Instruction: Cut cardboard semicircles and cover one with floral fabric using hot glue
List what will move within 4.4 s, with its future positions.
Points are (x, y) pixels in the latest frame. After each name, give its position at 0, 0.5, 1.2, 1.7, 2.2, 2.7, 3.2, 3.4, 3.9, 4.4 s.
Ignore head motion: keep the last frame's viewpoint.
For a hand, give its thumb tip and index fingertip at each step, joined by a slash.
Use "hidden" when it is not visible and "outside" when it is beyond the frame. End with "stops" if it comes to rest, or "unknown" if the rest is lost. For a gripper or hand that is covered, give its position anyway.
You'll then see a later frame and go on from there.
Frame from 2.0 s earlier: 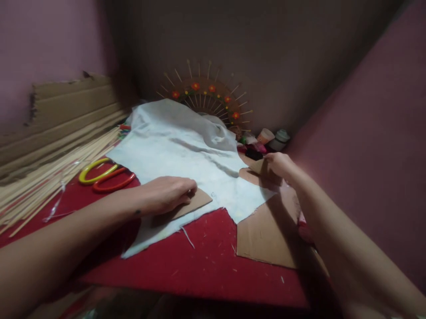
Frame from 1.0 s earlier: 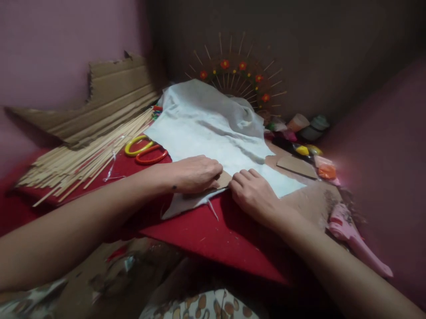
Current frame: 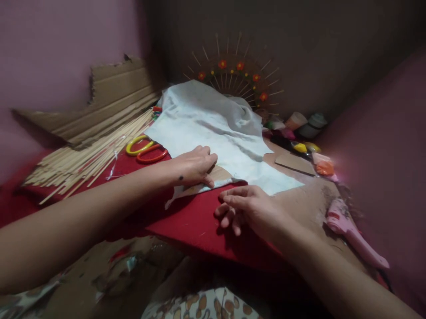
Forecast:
cardboard semicircle: (210, 178) (209, 179) (209, 178) (209, 180) (204, 181) (208, 178) (212, 172) (212, 171) (216, 169) (219, 171)
left hand: (214, 185)/(211, 170) (217, 186)/(213, 171) (215, 185)/(215, 171) (212, 181)/(217, 166) (212, 179)/(217, 169) (215, 193)/(216, 179) (208, 184)/(212, 187) (208, 184)/(210, 185) (216, 180)/(230, 179) (211, 183)/(216, 182)
right hand: (222, 199)/(218, 202) (230, 188)/(228, 181) (222, 184)/(220, 189) (220, 181)/(221, 187) (221, 183)/(219, 182) (219, 183)/(215, 184) (220, 182)/(220, 183) (220, 180)/(219, 183) (221, 181)/(219, 182) (213, 168)/(216, 166)

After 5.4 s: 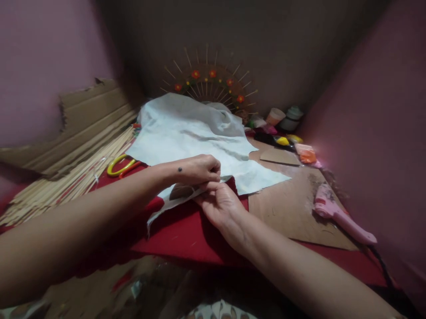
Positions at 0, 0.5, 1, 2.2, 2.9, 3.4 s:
cardboard semicircle: (193, 187) (196, 186) (197, 185) (201, 183) (202, 183) (202, 186)
left hand: (216, 181)/(214, 183) (209, 170)/(205, 169) (198, 190)/(192, 181) (210, 202)/(199, 179) (207, 198)/(198, 181) (173, 189)/(172, 191)
right hand: (201, 187)/(203, 176) (202, 185)/(206, 173) (202, 181)/(199, 172) (204, 181)/(208, 176) (204, 179)/(205, 173) (208, 179)/(209, 173)

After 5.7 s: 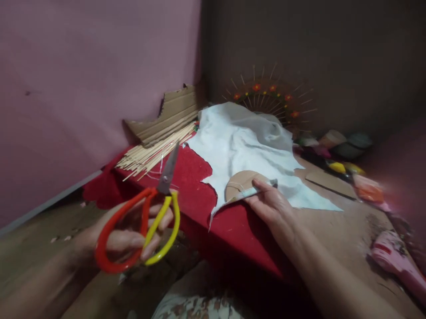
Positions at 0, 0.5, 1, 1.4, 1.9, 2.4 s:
cardboard semicircle: (244, 184) (244, 184) (244, 184) (242, 189) (245, 199) (245, 199)
red and yellow scissors: hidden hidden (185, 244) (189, 244) (193, 250) (192, 252)
right hand: (251, 181)/(251, 173) (251, 182)/(248, 173) (251, 182)/(247, 174) (251, 187)/(246, 180) (255, 197)/(252, 189) (256, 197)/(256, 191)

